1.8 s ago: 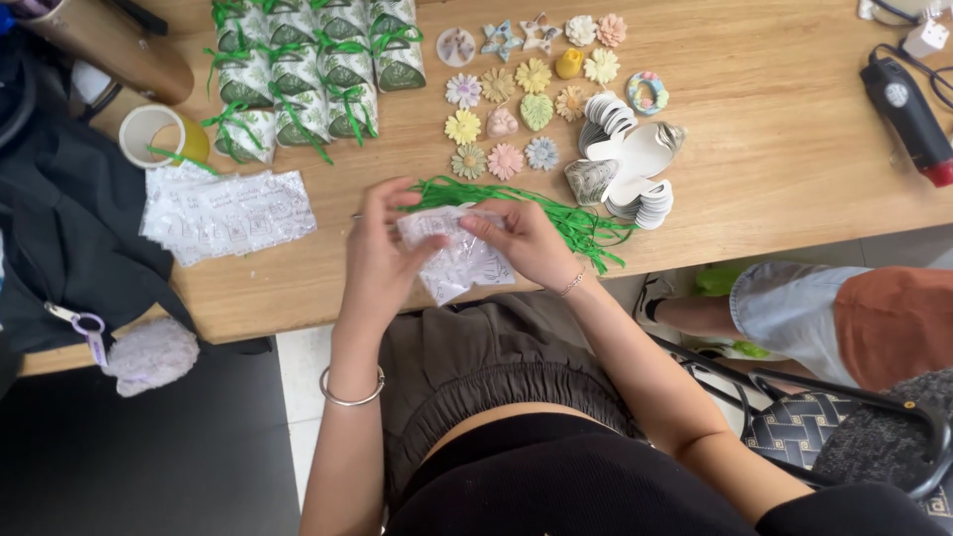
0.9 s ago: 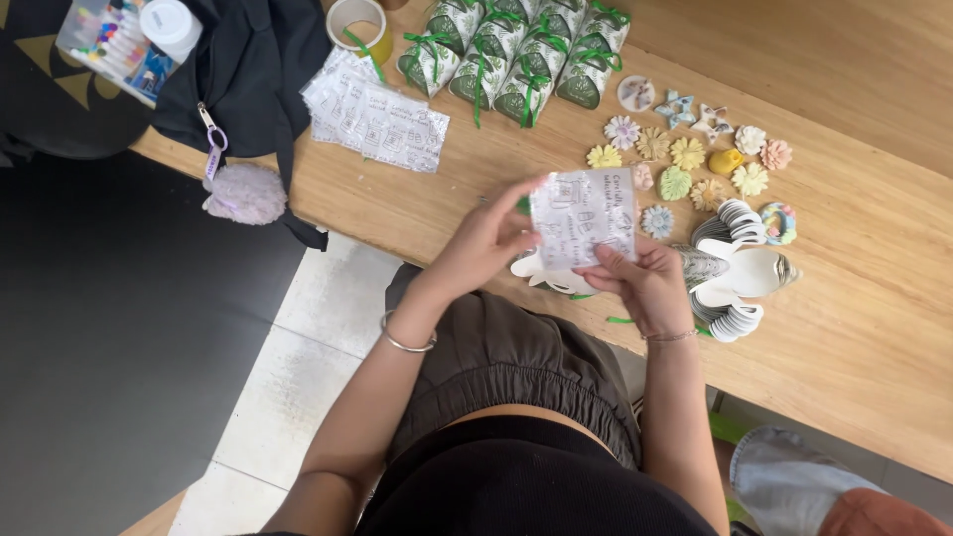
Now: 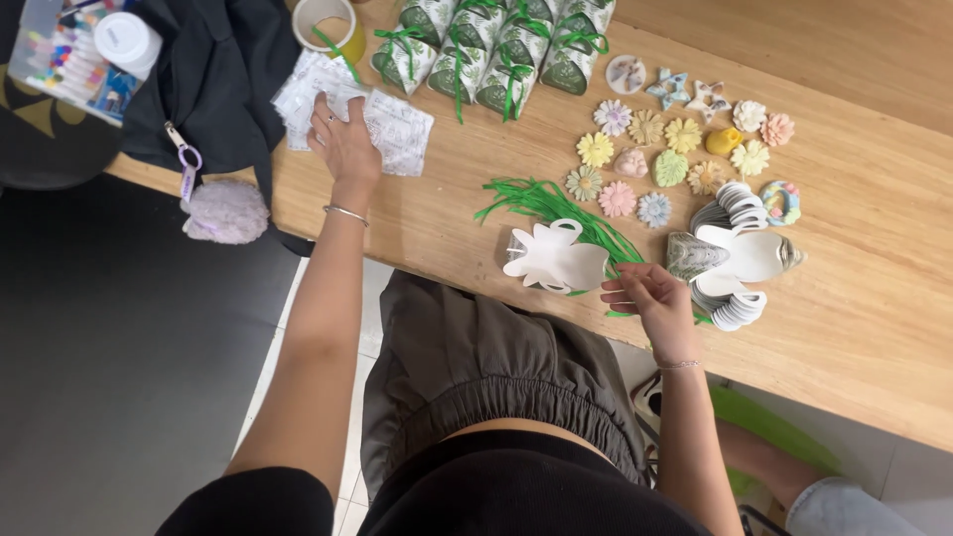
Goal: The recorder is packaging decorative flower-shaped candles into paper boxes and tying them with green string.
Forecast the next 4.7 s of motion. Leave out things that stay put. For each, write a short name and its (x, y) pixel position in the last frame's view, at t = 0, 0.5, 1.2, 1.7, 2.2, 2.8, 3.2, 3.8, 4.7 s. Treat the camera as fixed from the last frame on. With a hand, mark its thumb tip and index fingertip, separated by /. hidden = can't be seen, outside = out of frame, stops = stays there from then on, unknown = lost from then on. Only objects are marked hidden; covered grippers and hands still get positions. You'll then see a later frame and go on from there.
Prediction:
printed clear plastic bag: (345, 116) (385, 124) (388, 142) stops
unfolded white paper box: (555, 258) (555, 258) (541, 253) (758, 236) (682, 253) (720, 257) (713, 276) stops
green leaf-patterned paper box: (506, 86) (506, 86) (506, 86) (506, 86) (506, 86) (506, 86) (506, 86) (549, 193) (550, 276)
green ribbon: (511, 77) (511, 77) (511, 77) (511, 77) (511, 77) (511, 77) (511, 77) (553, 189) (546, 274)
left hand: (366, 149)/(360, 101) (439, 174)/(415, 141) (449, 201)/(431, 164) (478, 224)/(473, 187) (475, 229)/(477, 203) (494, 215)/(501, 181) (519, 89)/(535, 47) (539, 186)/(546, 175) (554, 278)/(545, 266)
right hand: (629, 276)/(618, 270) (595, 282)/(594, 269) (558, 303)/(542, 287) (727, 296)/(746, 269) (706, 297)/(692, 291) (714, 290)/(731, 264) (616, 285)/(613, 270) (595, 277)/(597, 261) (594, 272)/(593, 267)

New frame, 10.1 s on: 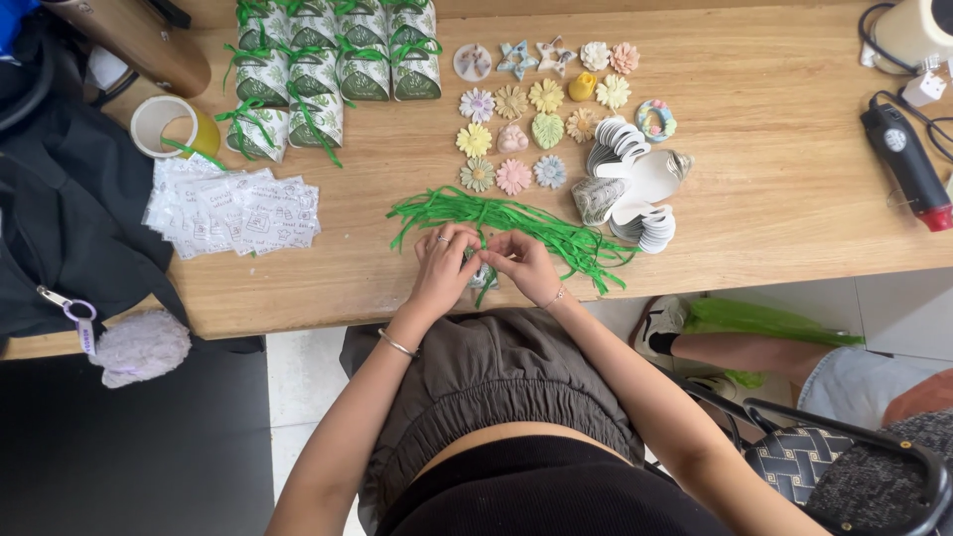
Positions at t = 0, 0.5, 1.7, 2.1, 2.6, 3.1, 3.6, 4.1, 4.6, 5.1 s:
green leaf-patterned paper box: (482, 271) (481, 267) (487, 256) (487, 253) (494, 226) (494, 226) (494, 226) (494, 226) (475, 258) (478, 265)
green ribbon: (484, 255) (483, 254) (490, 249) (489, 244) (540, 238) (525, 208) (506, 201) hidden hidden hidden
left hand: (481, 258)/(474, 246) (479, 251)/(473, 248) (474, 256)/(471, 249) (463, 246)/(458, 238) (530, 242)/(526, 228) (477, 208)/(468, 209) (442, 189)/(431, 189) (445, 209)/(433, 187) (474, 267)/(457, 266) (468, 264)/(471, 269)
right hand: (487, 257)/(490, 247) (490, 255)/(490, 252) (516, 249)/(513, 251) (582, 222)/(576, 229) (537, 236)/(539, 180) (566, 215)/(564, 230) (570, 217)/(571, 231) (585, 228)/(604, 219) (476, 254)/(477, 251) (476, 261)/(483, 251)

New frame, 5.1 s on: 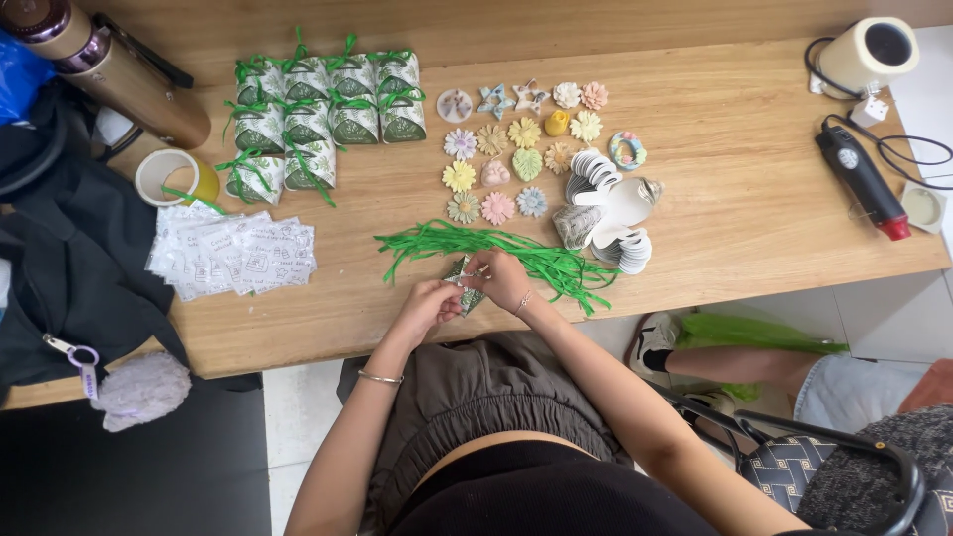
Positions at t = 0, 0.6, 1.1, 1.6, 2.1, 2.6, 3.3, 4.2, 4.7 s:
printed clear plastic bag: hidden hidden hidden hidden hidden (465, 282) (463, 248) (492, 267) (489, 256)
yellow daisy-shaped candle: hidden hidden hidden hidden hidden (463, 283) hidden hidden (493, 252)
left hand: (457, 288)/(459, 293) (464, 281)/(465, 271) (469, 283)/(467, 274) (467, 279)/(457, 270) (463, 291)/(438, 273) (430, 299)/(444, 262) (418, 243)/(432, 245) (487, 275)/(482, 250) (436, 259)/(448, 236)
right hand: (464, 285)/(469, 275) (502, 265)/(490, 251) (481, 268)/(482, 266) (479, 270)/(487, 266) (485, 274)/(481, 277) (474, 308)/(465, 253) (486, 265)/(466, 234) (519, 230)/(518, 221) (512, 238)/(502, 234)

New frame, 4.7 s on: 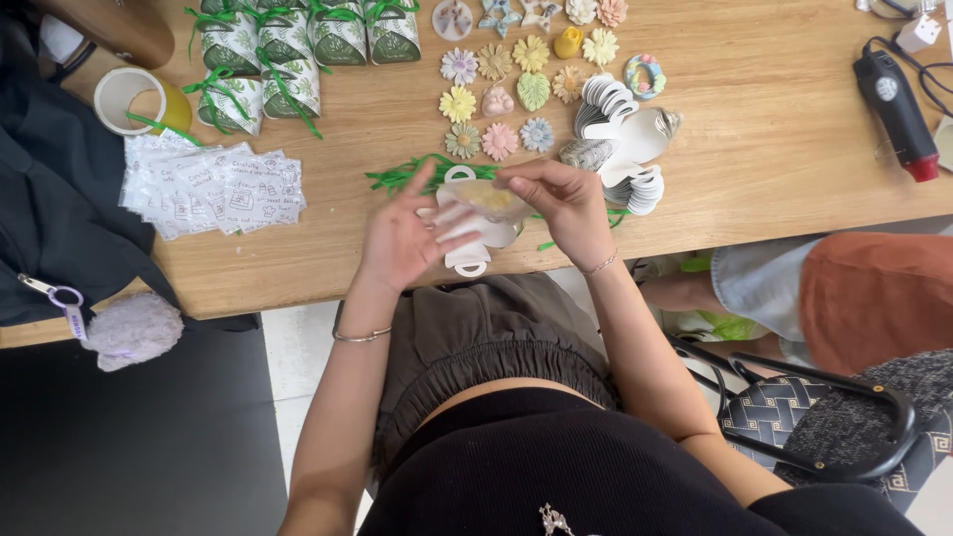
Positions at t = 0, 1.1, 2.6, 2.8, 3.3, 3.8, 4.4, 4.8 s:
printed clear plastic bag: (488, 201) (472, 174) (396, 183) (398, 186) (404, 194) (410, 193) (439, 71) (464, 78)
yellow daisy-shaped candle: (493, 197) (459, 180) (528, 153) (529, 145) (556, 162) (553, 161) (550, 158) (547, 156)
left hand: (430, 202)/(444, 176) (444, 188)/(427, 160) (359, 182)/(366, 169) (361, 184)/(371, 173) (371, 186)/(380, 176) (380, 185)/(389, 174) (494, 200)/(429, 118) (522, 215)/(449, 131)
right hand: (515, 182)/(504, 176) (541, 195)/(518, 177) (562, 131)/(541, 122) (556, 116)/(540, 118) (523, 112)/(548, 160) (521, 108)/(534, 144) (537, 93)/(473, 76) (541, 90)/(489, 75)

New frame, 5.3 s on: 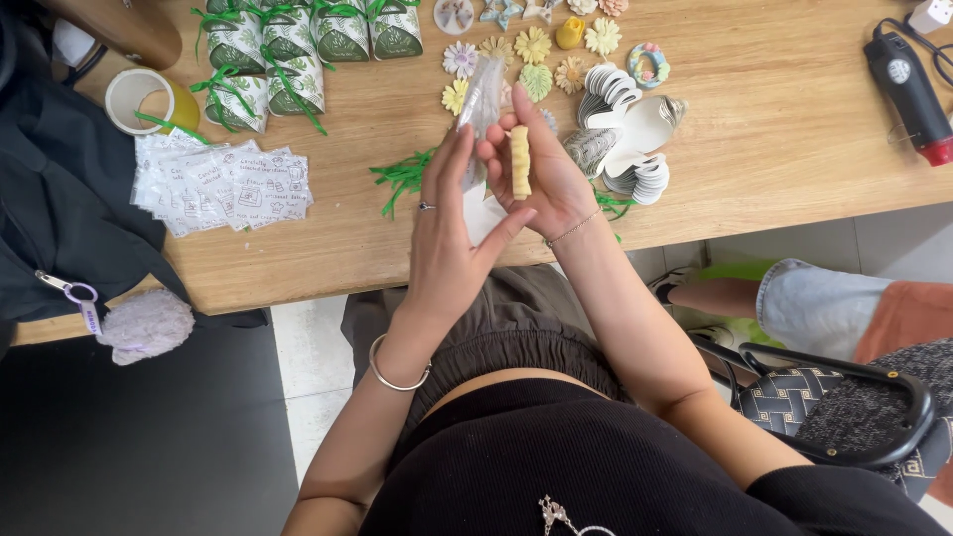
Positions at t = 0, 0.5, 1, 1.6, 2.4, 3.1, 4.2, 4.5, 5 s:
printed clear plastic bag: (479, 101) (481, 89) (453, 90) (462, 101) (460, 103) (488, 124) (445, 123) (451, 127) (455, 129)
yellow daisy-shaped candle: (520, 162) (488, 159) (462, 149) (465, 147) (470, 166) (484, 187) (450, 166) stops
left hand: (530, 217)/(466, 128) (500, 193)/(467, 125) (443, 168)/(424, 119) (429, 166)/(428, 131) (494, 203)/(427, 117) (503, 233)/(467, 151) (470, 198)/(420, 148) (471, 201)/(421, 150) (475, 205)/(428, 152)
right hand: (528, 91)/(512, 123) (515, 112)/(471, 130) (514, 125)/(467, 114) (485, 173)/(483, 108) (510, 149)/(473, 150) (512, 145)/(498, 155) (474, 196)/(464, 139) (466, 209)/(459, 166) (456, 213)/(453, 159)

